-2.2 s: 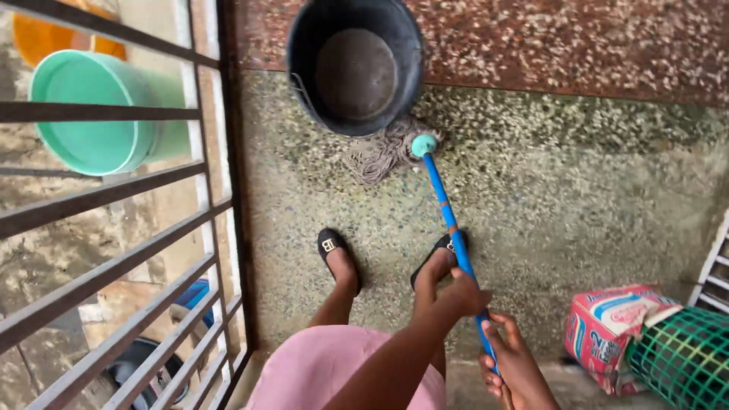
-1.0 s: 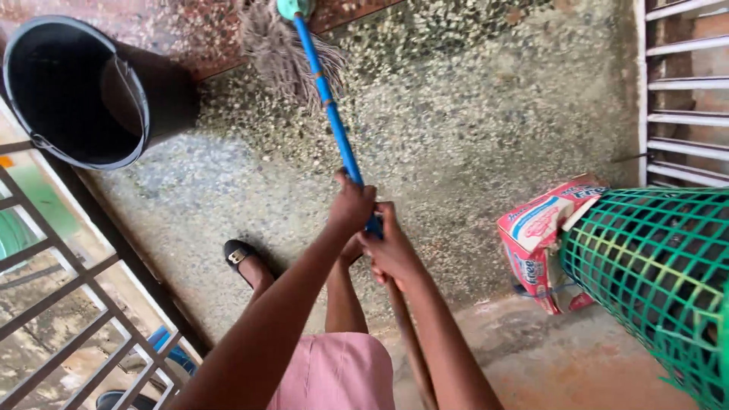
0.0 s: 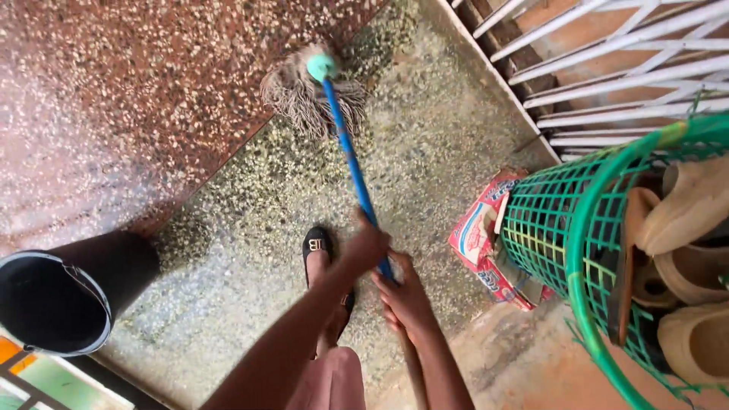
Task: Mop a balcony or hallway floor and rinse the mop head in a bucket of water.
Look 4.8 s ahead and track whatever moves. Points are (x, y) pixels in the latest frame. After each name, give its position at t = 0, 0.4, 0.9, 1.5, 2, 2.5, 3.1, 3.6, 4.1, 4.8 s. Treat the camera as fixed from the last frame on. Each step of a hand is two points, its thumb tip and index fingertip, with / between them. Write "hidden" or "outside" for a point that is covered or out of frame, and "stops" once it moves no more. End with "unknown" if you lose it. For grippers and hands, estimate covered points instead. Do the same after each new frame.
string mop with blue handle: (349, 154) (451, 140) (471, 138) (319, 242) (286, 231) (250, 324) (147, 337) outside outside (138, 379)
left hand: (385, 248)/(382, 246) (478, 234)/(443, 197) (502, 227)/(462, 194) (398, 298)/(365, 291) (366, 272)/(333, 267) (319, 338)/(297, 339) (222, 340)/(221, 337) (157, 380)/(164, 388) (186, 366)/(191, 373) (161, 368)/(180, 368)
right hand: (376, 281)/(387, 258) (465, 256)/(472, 249) (494, 255)/(500, 245) (395, 342)/(397, 327) (341, 331)/(351, 313) unknown

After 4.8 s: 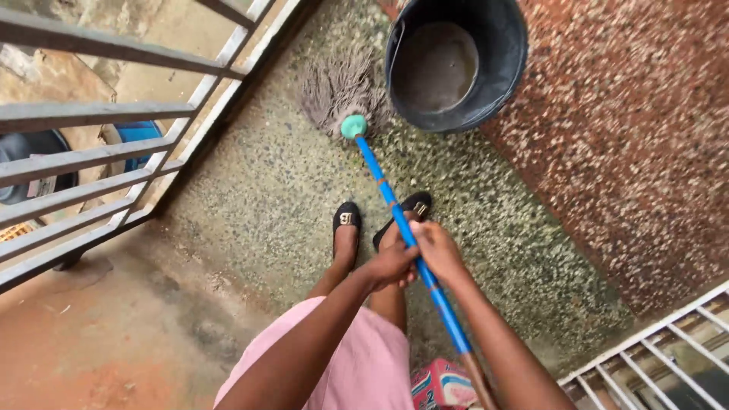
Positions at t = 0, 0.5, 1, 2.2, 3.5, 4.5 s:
string mop with blue handle: (394, 206) (418, 198) (537, 230) (453, 140) (468, 200) (492, 101)
left hand: (425, 248)/(422, 263) (360, 192)/(375, 198) (442, 23)/(447, 46) (441, 21)/(445, 55) (449, 84)/(441, 86) (456, 20)/(488, 27)
right hand: (416, 223)/(420, 234) (419, 225)/(417, 204) (548, 252)/(533, 231) (452, 96)/(451, 94) (432, 53)/(451, 42) outside

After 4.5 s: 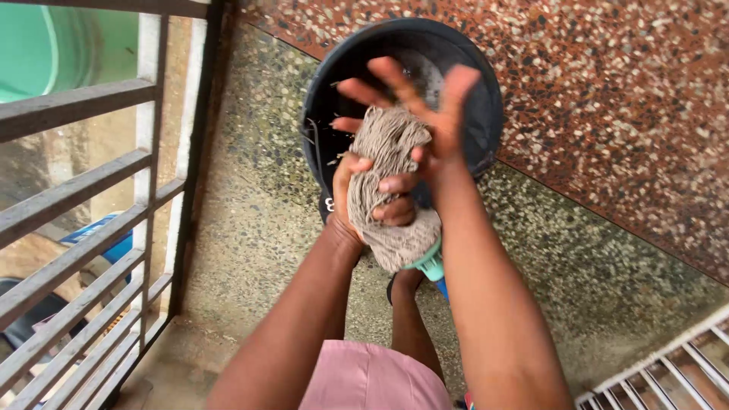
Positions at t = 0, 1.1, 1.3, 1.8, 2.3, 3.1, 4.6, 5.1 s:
string mop with blue handle: (448, 296) (452, 339) (423, 307) outside outside (574, 356) (361, 394) (305, 305)
left hand: (365, 162)/(417, 156) (417, 161)/(375, 136) (416, 165)/(372, 140) (431, 212)/(404, 168) (563, 338)/(474, 248) (529, 401)/(494, 373) outside/(369, 387) (347, 338)/(340, 326)
right hand: (413, 108)/(351, 87) (381, 82)/(388, 117) (382, 85)/(384, 119) (444, 306)/(439, 298) outside outside outside outside/(339, 408)

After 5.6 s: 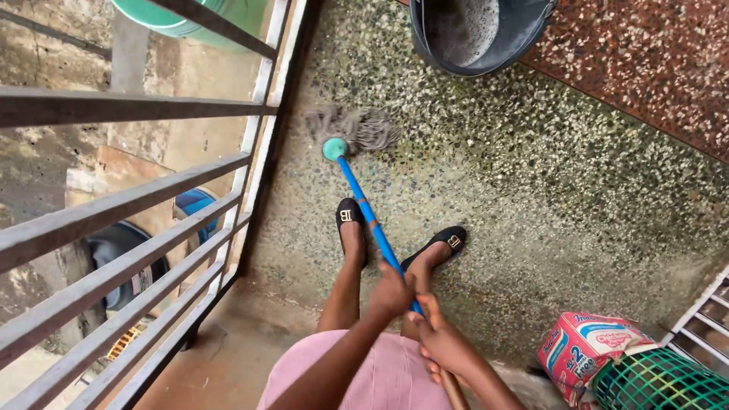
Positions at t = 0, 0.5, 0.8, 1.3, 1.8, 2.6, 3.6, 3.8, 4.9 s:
string mop with blue handle: (372, 222) (416, 215) (451, 272) (440, 263) (536, 317) (622, 271) outside (669, 294) (649, 353)
left hand: (411, 273)/(377, 258) (440, 274)/(411, 254) (475, 341)/(447, 314) (451, 320)/(430, 302) (545, 387)/(522, 341) (567, 313)/(559, 293) (642, 332)/(647, 290) (588, 357)/(600, 319) (598, 397)/(610, 356)
right hand: (414, 318)/(415, 299) (440, 319)/(444, 302) (473, 384)/(472, 373) (482, 365)/(475, 351) outside/(534, 409) (650, 375)/(636, 362) (693, 373)/(673, 363) (628, 401)/(612, 383) unknown

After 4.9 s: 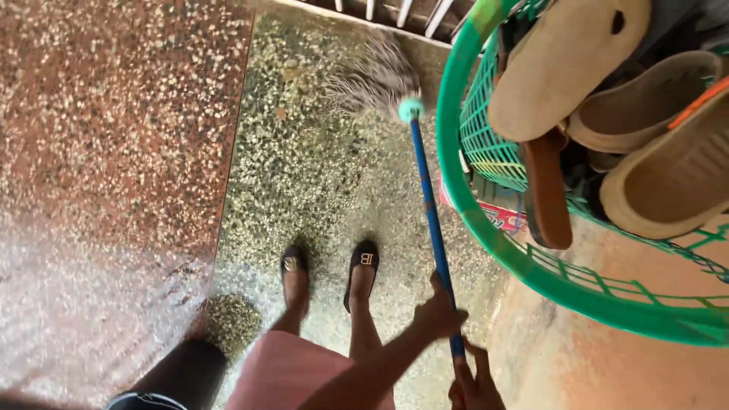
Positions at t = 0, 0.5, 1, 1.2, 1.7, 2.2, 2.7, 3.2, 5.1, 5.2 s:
string mop with blue handle: (429, 203) (400, 153) (359, 269) (359, 253) (322, 242) (360, 164) (303, 304) (306, 303) (321, 378) (349, 363)
left hand: (462, 314)/(426, 270) (390, 251)/(373, 210) (325, 358)/(320, 307) (329, 314)/(328, 274) (281, 312)/(283, 269) (314, 223)/(316, 188) (206, 385)/(226, 337) (228, 384)/(243, 352) outside/(266, 385) outside/(297, 368)

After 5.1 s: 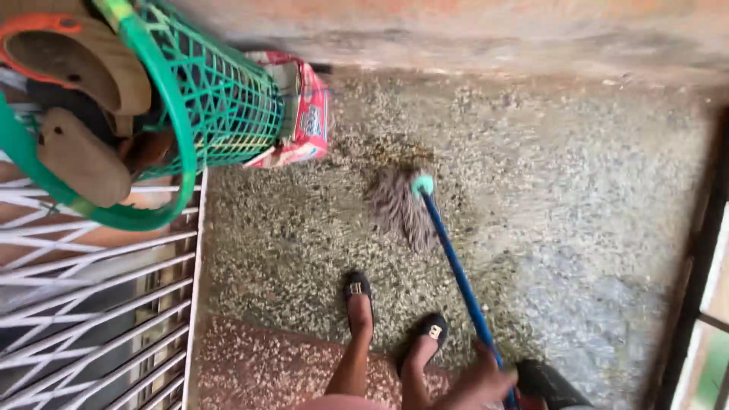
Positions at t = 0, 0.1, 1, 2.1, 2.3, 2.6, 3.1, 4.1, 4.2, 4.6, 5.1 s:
string mop with blue handle: (461, 278) (441, 249) (376, 286) (455, 299) (458, 257) (530, 237) (505, 315) (528, 340) (535, 368) (612, 320) (632, 383)
left hand: (505, 371)/(463, 338) (488, 326)/(446, 304) (425, 365)/(402, 355) (486, 402)/(459, 375) (477, 337)/(447, 313) (538, 317)/(505, 285) outside/(514, 396) outside/(530, 394) outside/(537, 409) outside/(571, 377) outside

